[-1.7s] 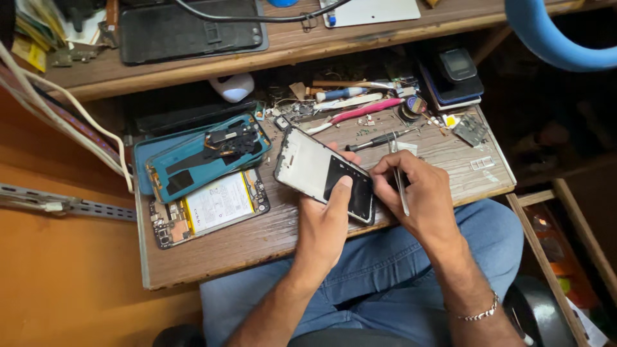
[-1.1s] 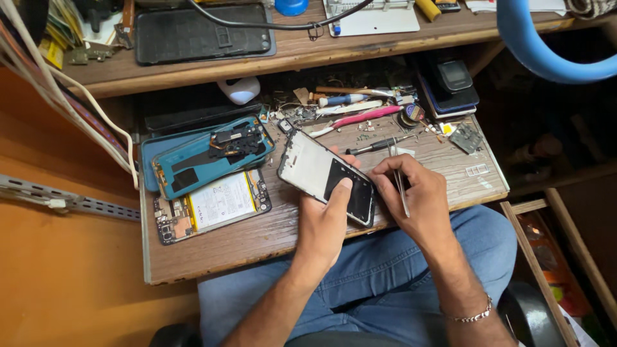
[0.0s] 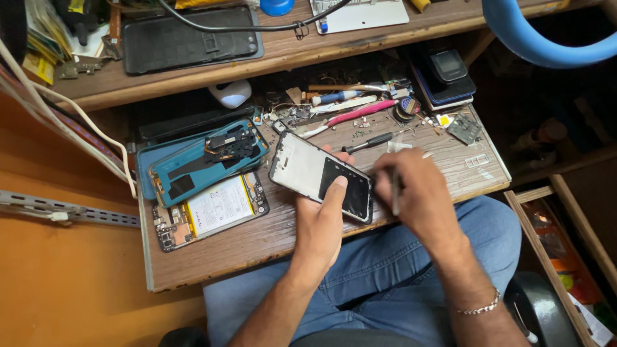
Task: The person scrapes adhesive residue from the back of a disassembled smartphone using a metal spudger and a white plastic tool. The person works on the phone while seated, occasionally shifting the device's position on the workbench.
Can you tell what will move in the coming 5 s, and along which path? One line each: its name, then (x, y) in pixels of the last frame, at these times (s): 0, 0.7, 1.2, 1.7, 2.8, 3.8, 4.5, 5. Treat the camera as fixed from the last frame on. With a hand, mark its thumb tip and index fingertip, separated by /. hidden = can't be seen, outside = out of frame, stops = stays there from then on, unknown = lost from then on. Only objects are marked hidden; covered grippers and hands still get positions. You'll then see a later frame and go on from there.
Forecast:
smartphone frame with silver and black panel: (320, 177) (365, 160) (359, 161) (313, 165) (333, 172) (333, 169) (325, 172) (326, 168)
curved metal tweezers: (395, 185) (510, 137) (429, 161) (377, 166) (432, 186) (416, 192) (400, 195) (401, 190)
left hand: (341, 182)/(327, 150) (388, 166)/(371, 137) (382, 166)/(365, 137) (333, 170)/(324, 143) (353, 176)/(340, 146) (354, 174)/(340, 146) (344, 178)/(333, 149) (345, 174)/(334, 146)
right hand: (380, 179)/(381, 166) (487, 122)/(489, 117) (408, 160)/(410, 148) (353, 164)/(363, 161) (418, 169)/(408, 147) (397, 182)/(400, 175) (384, 183)/(387, 179) (384, 180)/(386, 174)

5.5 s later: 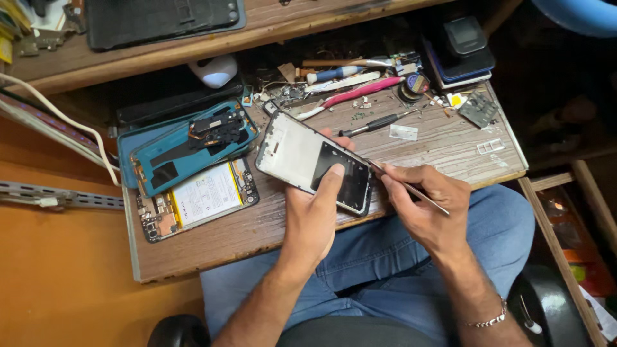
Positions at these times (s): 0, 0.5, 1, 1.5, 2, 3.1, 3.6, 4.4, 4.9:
smartphone frame with silver and black panel: (314, 162) (348, 176) outside hidden hidden outside outside outside outside
curved metal tweezers: (411, 189) (468, 192) outside outside outside outside outside outside outside
left hand: (340, 170)/(326, 134) (371, 172)/(348, 115) unknown
right hand: (388, 177)/(392, 169) (427, 177)/(425, 137) outside outside unknown

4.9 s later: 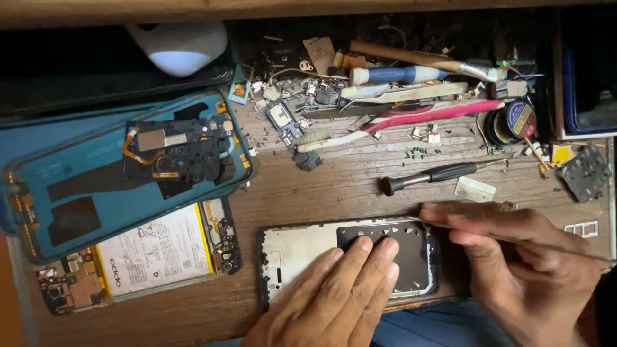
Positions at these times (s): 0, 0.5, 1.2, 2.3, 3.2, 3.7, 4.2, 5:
curved metal tweezers: (511, 240) (485, 232) (488, 220) (476, 221) (459, 212) (444, 212) (438, 209) (443, 206)
left hand: (371, 304)/(383, 265) (364, 312)/(379, 264) (364, 313)/(381, 258) (362, 301)/(377, 254) (357, 301)/(377, 252) (359, 297)/(377, 247) (358, 290)/(376, 244) (361, 300)/(379, 249)
right hand: (465, 230)/(458, 230) (441, 233)/(440, 222) (454, 224)/(448, 214) (430, 220)/(427, 214) (417, 214)/(416, 206) (398, 212)/(396, 201) (391, 213)/(386, 201) (400, 209)/(398, 204)

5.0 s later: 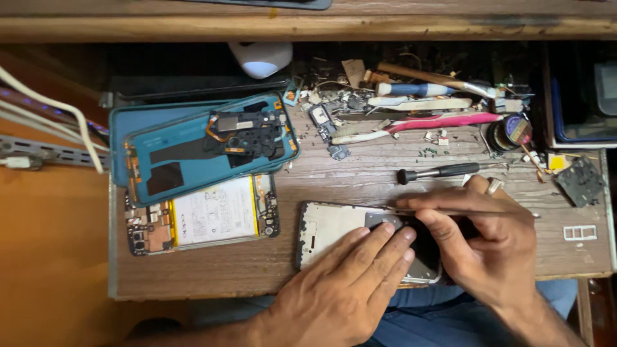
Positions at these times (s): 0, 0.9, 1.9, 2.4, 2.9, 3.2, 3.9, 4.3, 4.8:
smartphone frame with silver and black panel: (371, 243) (372, 248) (354, 247) stops
curved metal tweezers: (461, 212) (575, 204) (412, 217) (418, 219) (451, 216) (438, 218) (468, 215) (453, 211) (425, 218)
left hand: (382, 296)/(400, 249) (370, 293)/(367, 201) (372, 292)/(352, 189) (373, 291)/(351, 186) (374, 290)/(353, 186) (374, 292)/(354, 186) (372, 288)/(353, 187) (370, 288)/(351, 186) (367, 287)/(351, 187)
right hand: (421, 214)/(419, 209) (568, 197)/(528, 201) (396, 234)/(403, 206) (407, 236)/(408, 203) (422, 227)/(431, 204) (410, 217)/(428, 206) (436, 210)/(440, 199) (423, 212)/(434, 203) (421, 238)/(416, 201)

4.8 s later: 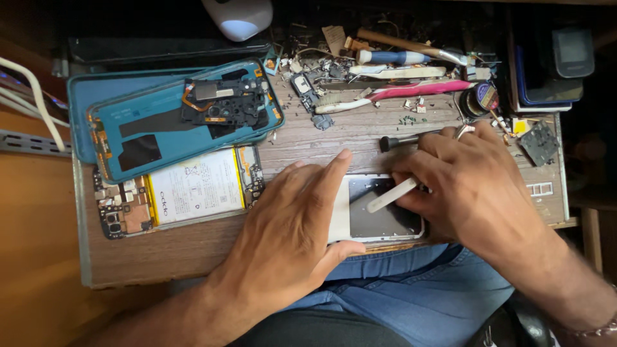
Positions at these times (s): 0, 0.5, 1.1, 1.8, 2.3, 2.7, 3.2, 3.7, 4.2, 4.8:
curved metal tweezers: (407, 185) (426, 183) (476, 175) (517, 187) (449, 192) (483, 175) (442, 220) (517, 193) (468, 210) (432, 214)
right hand: (404, 204)/(398, 170) (418, 200)/(420, 172) (445, 170)/(446, 167) (498, 175)/(515, 185) (423, 189)/(425, 171) (467, 159)/(488, 162) (426, 210)/(421, 185) (484, 180)/(494, 173) (447, 190)/(441, 168) (409, 197)/(404, 179)

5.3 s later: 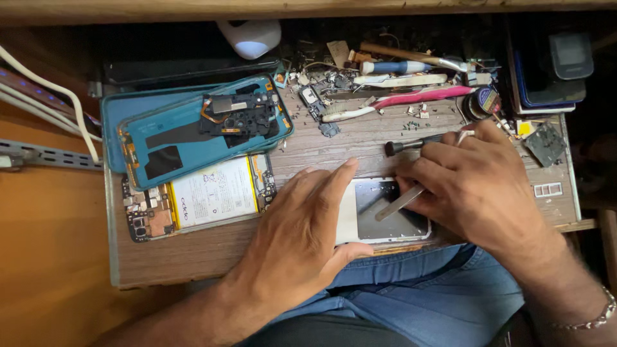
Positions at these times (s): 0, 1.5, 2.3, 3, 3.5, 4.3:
smartphone frame with silver and black panel: (354, 211) (354, 211) (354, 211) (398, 212) stops
curved metal tweezers: (413, 193) (504, 164) (486, 185) (469, 206) (447, 218) (460, 222)
left hand: (371, 254)/(348, 162) (369, 254)/(344, 162) (322, 256)/(310, 156) (359, 255)/(338, 160) (362, 257)/(337, 156) (357, 259)/(333, 157)
right hand: (402, 195)/(404, 166) (491, 145)/(494, 159) (565, 154)/(526, 165) (460, 199)/(456, 171) (430, 216)/(436, 203) (444, 212)/(455, 211)

